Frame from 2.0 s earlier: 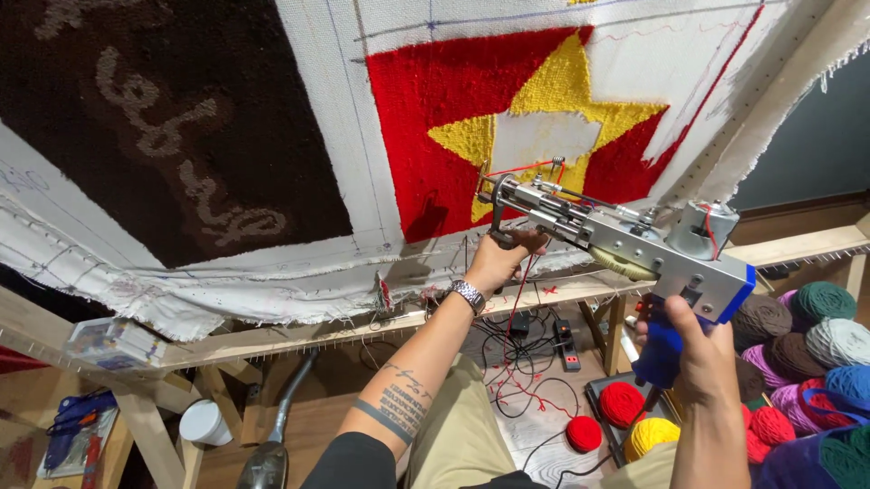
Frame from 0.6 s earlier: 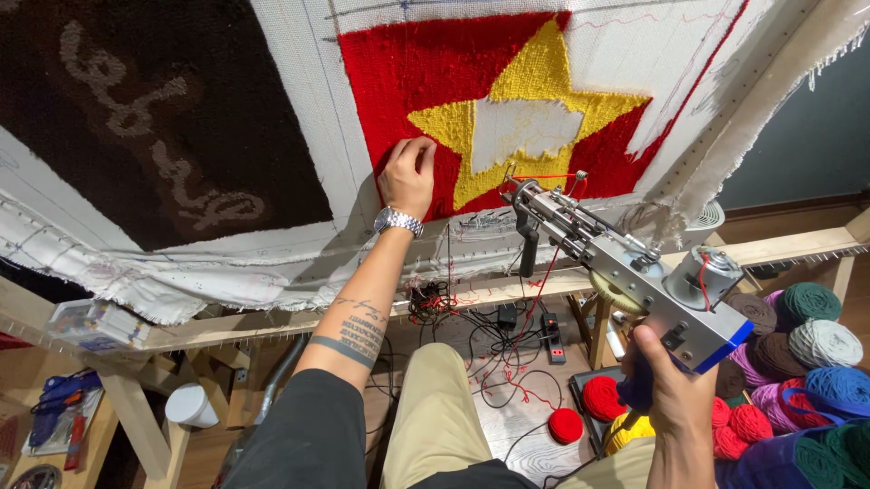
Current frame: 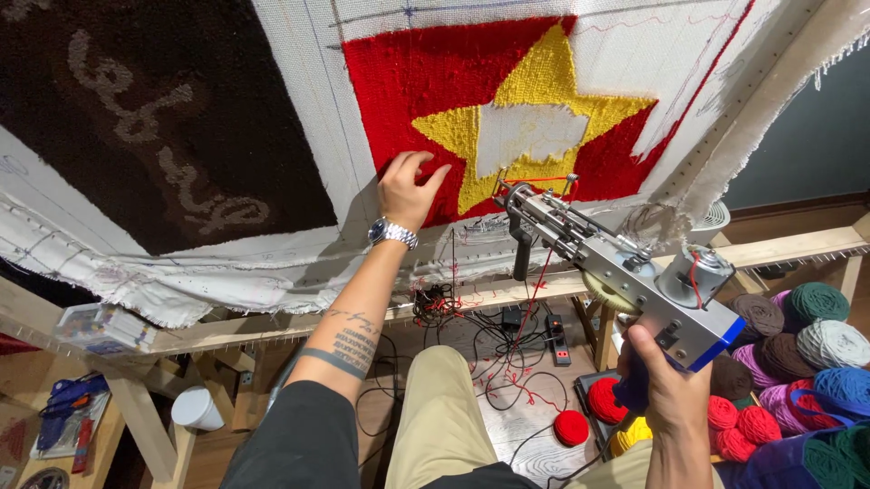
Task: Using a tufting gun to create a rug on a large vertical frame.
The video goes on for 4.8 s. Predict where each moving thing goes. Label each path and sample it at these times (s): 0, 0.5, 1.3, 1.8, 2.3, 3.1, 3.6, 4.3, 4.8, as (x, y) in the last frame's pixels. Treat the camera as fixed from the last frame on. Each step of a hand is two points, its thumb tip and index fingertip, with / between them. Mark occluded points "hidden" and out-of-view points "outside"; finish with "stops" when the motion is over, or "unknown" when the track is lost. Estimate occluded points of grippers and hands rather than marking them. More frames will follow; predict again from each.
silver and blue tufting gun: (625, 280) (619, 277) (585, 257) (579, 256) (566, 239) (545, 224) (506, 223) (512, 223) (523, 225)
left hand: (445, 168)/(430, 156) (425, 167)/(426, 167) (517, 243)/(510, 241) (515, 245)/(511, 239) (502, 230)/(496, 221) (497, 216)/(491, 211) (474, 210)/(471, 200) (470, 201)/(465, 197) (477, 201)/(472, 195)
right hand: (638, 334)/(653, 322) (633, 332)/(648, 320) (599, 300)/(610, 308) (584, 296)/(601, 302) (553, 281)/(572, 287) (528, 262)/(547, 272) (486, 266)/(505, 250) (490, 280)/(518, 259) (496, 275)/(513, 272)

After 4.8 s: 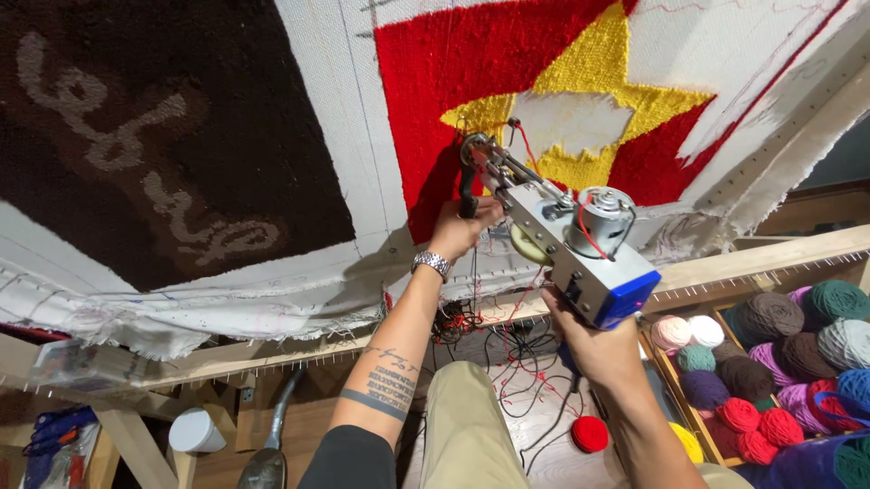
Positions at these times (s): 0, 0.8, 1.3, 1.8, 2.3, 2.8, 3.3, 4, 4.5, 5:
silver and blue tufting gun: (560, 239) (688, 274) (695, 278) (671, 289) (688, 267) (686, 196) (678, 199) (679, 203) (672, 197) (640, 176)
left hand: (500, 210)/(493, 202) (582, 242)/(584, 245) (574, 268)/(572, 258) (576, 262)/(562, 251) (585, 238)/(581, 247) (573, 178)/(569, 182) (567, 190)/(557, 189) (570, 196)/(559, 193) (564, 189)/(552, 187) (554, 171)/(545, 164)
right hand: (542, 303)/(557, 296) (696, 349)/(700, 336) (701, 362)/(711, 350) (686, 373)/(687, 357) (708, 355)/(706, 332) (710, 296)/(697, 263) (690, 298)/(705, 293) (693, 300)/(706, 305) (682, 291)/(698, 293) (652, 267)/(660, 277)

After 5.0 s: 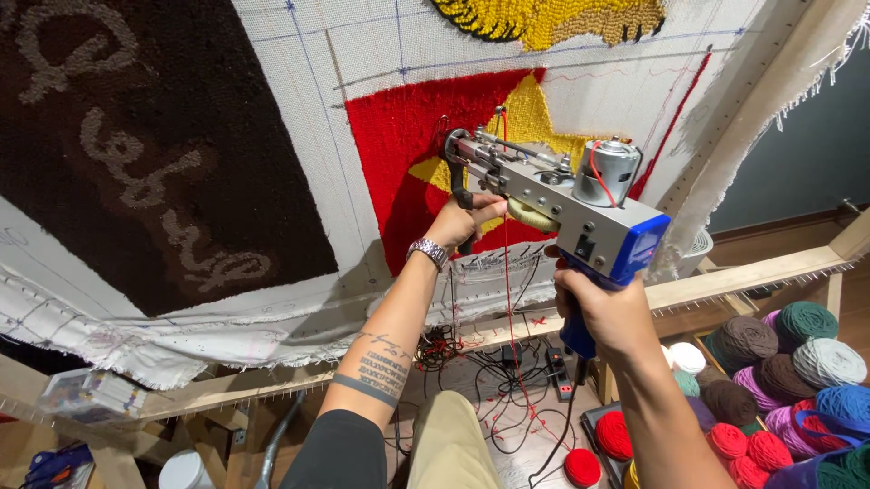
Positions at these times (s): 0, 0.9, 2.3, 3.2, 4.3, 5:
silver and blue tufting gun: (560, 206) (522, 208) (524, 209) (530, 201) (573, 203) (651, 230)
left hand: (504, 207)/(500, 201) (476, 199)/(472, 192) (468, 183)/(463, 197) (468, 174)/(465, 193) (493, 196)/(503, 186) (542, 214)/(539, 215)
right hand: (556, 273)/(560, 280) (501, 262)/(511, 275) (510, 258)/(514, 262) (513, 256)/(515, 269) (565, 268)/(571, 246) (655, 308)/(656, 298)

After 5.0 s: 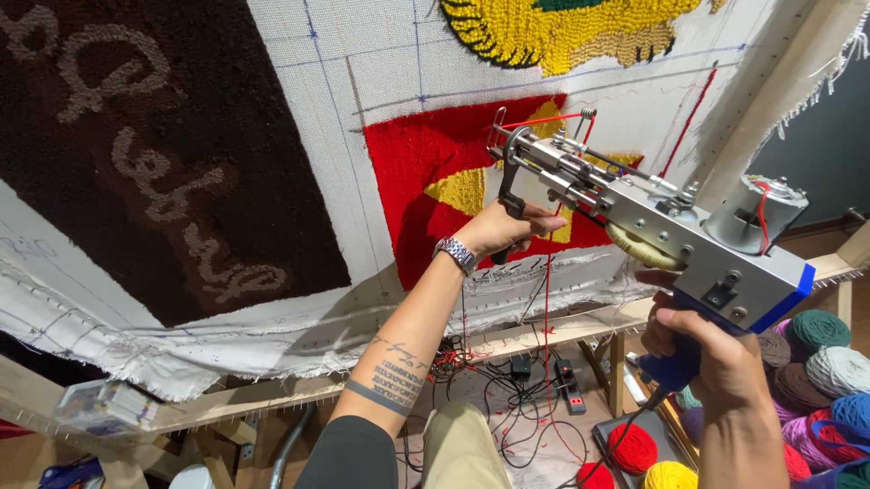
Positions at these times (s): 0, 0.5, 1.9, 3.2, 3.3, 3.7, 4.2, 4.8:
silver and blue tufting gun: (666, 240) (683, 253) (616, 263) (616, 245) (615, 245) (607, 239) (587, 223) (516, 219)
left hand: (557, 225)/(553, 226) (458, 155)/(450, 138) (423, 149)/(426, 70) (529, 257)/(529, 259) (527, 261)/(526, 257) (529, 245)/(528, 246) (512, 220)/(510, 221) (469, 209)/(461, 204)
right hand: (672, 318)/(673, 308) (685, 333)/(686, 328) (630, 344)/(630, 332) (638, 328)/(616, 297) (640, 328)/(627, 306) (621, 320)/(620, 310) (588, 300)/(580, 273) (511, 286)/(523, 262)

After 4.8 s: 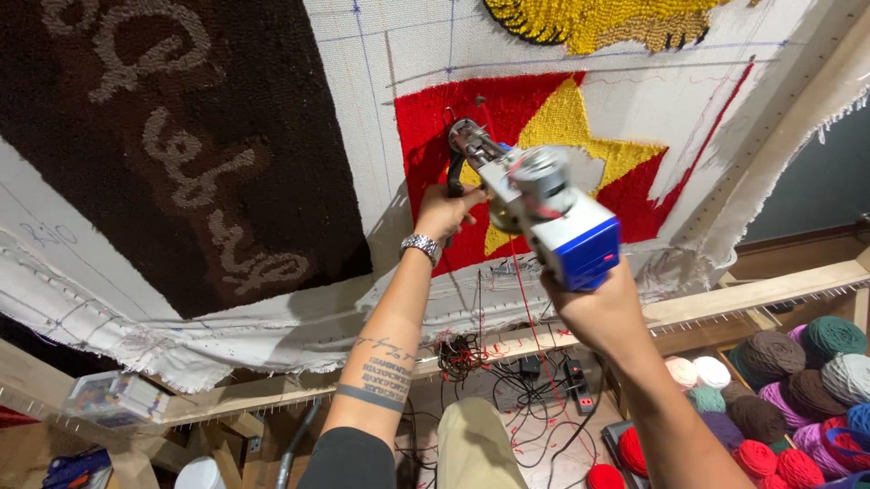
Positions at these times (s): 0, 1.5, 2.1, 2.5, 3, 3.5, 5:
silver and blue tufting gun: (536, 211) (536, 207) (538, 208) (537, 204) (545, 208) (627, 216) (597, 193)
left hand: (484, 200)/(475, 195) (441, 169)/(425, 189) (437, 172)/(428, 186) (443, 166)/(426, 186) (445, 163)/(431, 182) (526, 211)/(537, 203) (511, 214)/(502, 216)
right hand: (536, 278)/(548, 253) (514, 270)/(508, 259) (514, 270)/(510, 260) (518, 271)/(514, 260) (529, 271)/(526, 263) (632, 298)/(633, 284) (605, 272)/(615, 277)

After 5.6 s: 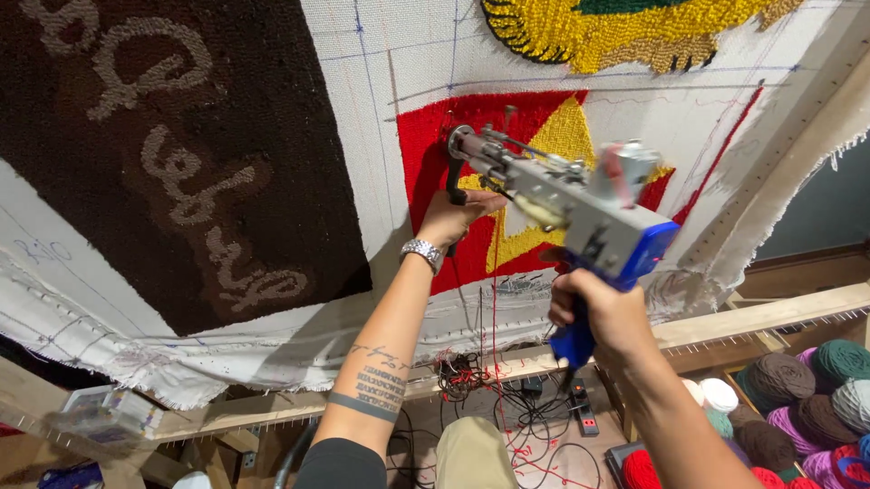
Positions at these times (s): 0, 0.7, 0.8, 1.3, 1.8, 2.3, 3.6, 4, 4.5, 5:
silver and blue tufting gun: (571, 206) (570, 207) (562, 212) (560, 225) (562, 220) stops
left hand: (503, 202)/(491, 199) (488, 190)/(479, 212) (486, 191)/(478, 213) (489, 192)/(481, 218) (487, 188)/(480, 216) (490, 185)/(482, 214) (482, 180)/(478, 206) stops
right hand: (558, 281)/(570, 283) (556, 279)/(562, 284) (552, 282)/(553, 289) (553, 301)/(554, 314) (555, 296)/(555, 308) (558, 289)/(558, 299) (544, 283)/(548, 299) (543, 294)/(543, 309) (549, 287)/(545, 295) (544, 283)/(550, 305)

